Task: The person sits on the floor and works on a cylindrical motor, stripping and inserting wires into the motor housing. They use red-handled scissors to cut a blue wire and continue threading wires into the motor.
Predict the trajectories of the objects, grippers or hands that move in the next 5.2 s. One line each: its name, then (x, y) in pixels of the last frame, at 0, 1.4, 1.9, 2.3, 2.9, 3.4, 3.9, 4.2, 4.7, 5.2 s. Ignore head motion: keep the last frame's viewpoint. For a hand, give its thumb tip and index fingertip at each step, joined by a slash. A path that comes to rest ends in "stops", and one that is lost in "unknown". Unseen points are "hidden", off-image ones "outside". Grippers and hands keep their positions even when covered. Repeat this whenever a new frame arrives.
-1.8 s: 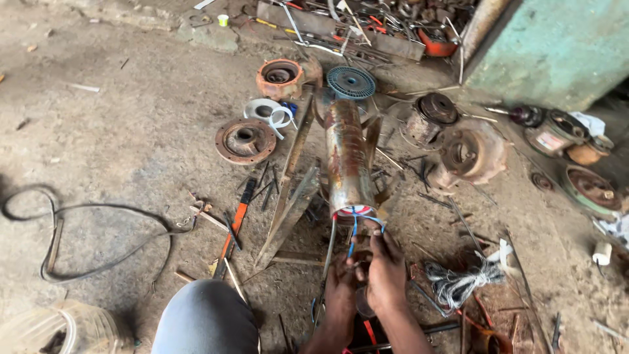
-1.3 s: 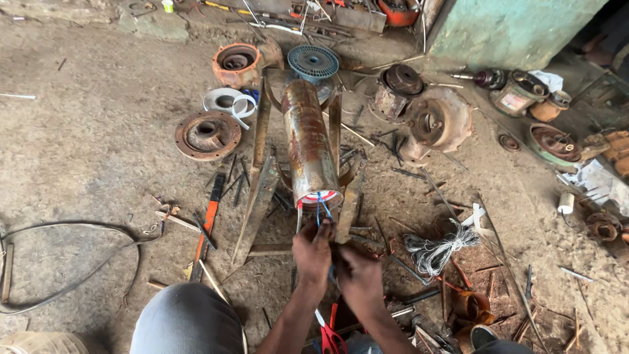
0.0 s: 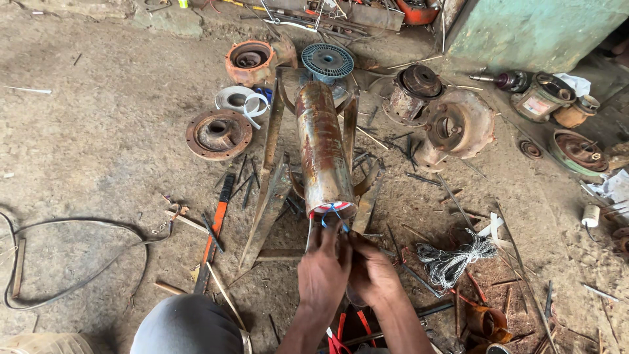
red-handled scissors: (334, 341) (334, 341) (334, 341) (334, 341) (334, 341) (334, 341) (334, 341) (334, 341) (334, 341) (352, 323)
blue wire strip: (334, 218) (336, 206) (338, 223) (341, 206) (341, 215) (341, 214) (341, 213) (342, 213) (345, 205) (342, 207)
left hand: (343, 244)/(335, 221) (331, 220)/(349, 240) (339, 236)/(349, 251) (334, 232)/(351, 236) (334, 235)/(350, 245) (361, 243)/(363, 233) (358, 248)/(359, 234) (360, 262)/(355, 255) (330, 272)/(317, 277) (361, 261)/(362, 235)
right hand: (355, 239)/(350, 236) (351, 217)/(346, 207) (346, 209)/(342, 201) (358, 215)/(358, 204) (340, 227)/(342, 218) (333, 224)/(340, 215) (332, 226)/(337, 216) (379, 258)/(376, 240) (338, 349)/(343, 342) (322, 350)/(324, 351)

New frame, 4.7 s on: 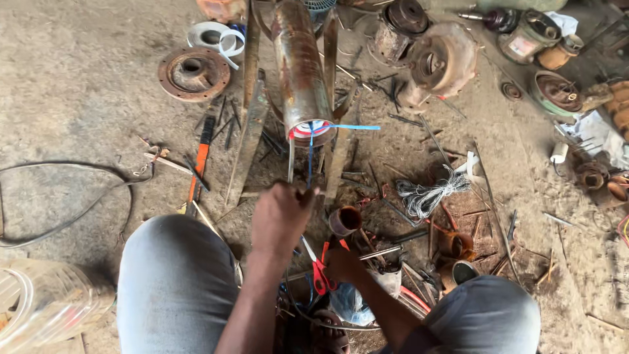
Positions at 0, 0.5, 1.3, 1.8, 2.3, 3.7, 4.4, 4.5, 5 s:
red-handled scissors: (319, 269) (336, 248) (360, 217) (380, 197) (363, 209) (302, 173) (301, 178) (308, 206) (294, 248)
blue wire strip: (324, 129) (321, 130) hidden hidden (307, 129) (294, 141) (283, 145) (283, 152) (278, 132)
left hand: (311, 192)/(299, 199) (340, 181)/(341, 156) (307, 153)/(310, 131) (302, 150)/(293, 148) (308, 146)/(296, 154) (279, 148)/(283, 148) (267, 153)/(268, 160) (266, 146)/(273, 149) (292, 140)/(273, 142)
right hand: (322, 271)/(326, 266) (307, 274)/(310, 274) (360, 240)/(355, 225) (357, 217)/(353, 213) (346, 227)/(329, 221) (288, 188)/(282, 190) (281, 190)/(278, 192) (288, 221)/(286, 214) (298, 253)/(306, 242)

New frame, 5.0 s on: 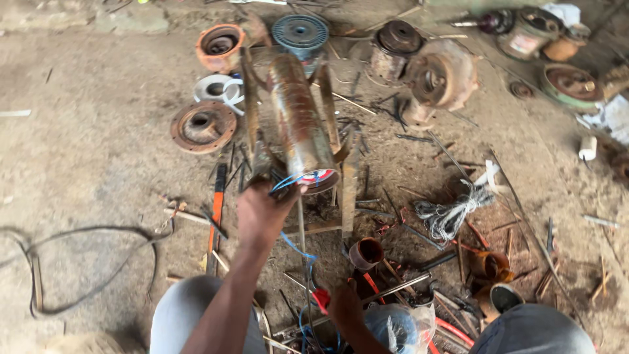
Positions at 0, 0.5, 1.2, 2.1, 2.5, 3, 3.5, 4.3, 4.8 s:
blue wire strip: (284, 184) (301, 161) (295, 150) (307, 161) (320, 161) (310, 163) (300, 167) (259, 173) (286, 191)
left hand: (300, 187)/(281, 192) (316, 174)/(296, 187) (311, 170)/(308, 181) (309, 180)/(298, 185) (313, 177)/(299, 190) (306, 181)/(293, 191) (308, 185)/(302, 189) (287, 192)/(274, 195) (319, 206)/(318, 198)
right hand: (323, 296)/(330, 283) (339, 191)/(346, 192) (335, 168)/(357, 168) (345, 165)/(349, 161) (343, 168)/(349, 164) (344, 170)/(349, 164) (332, 170)/(334, 166) (372, 284)/(357, 284) (375, 229)/(363, 230)

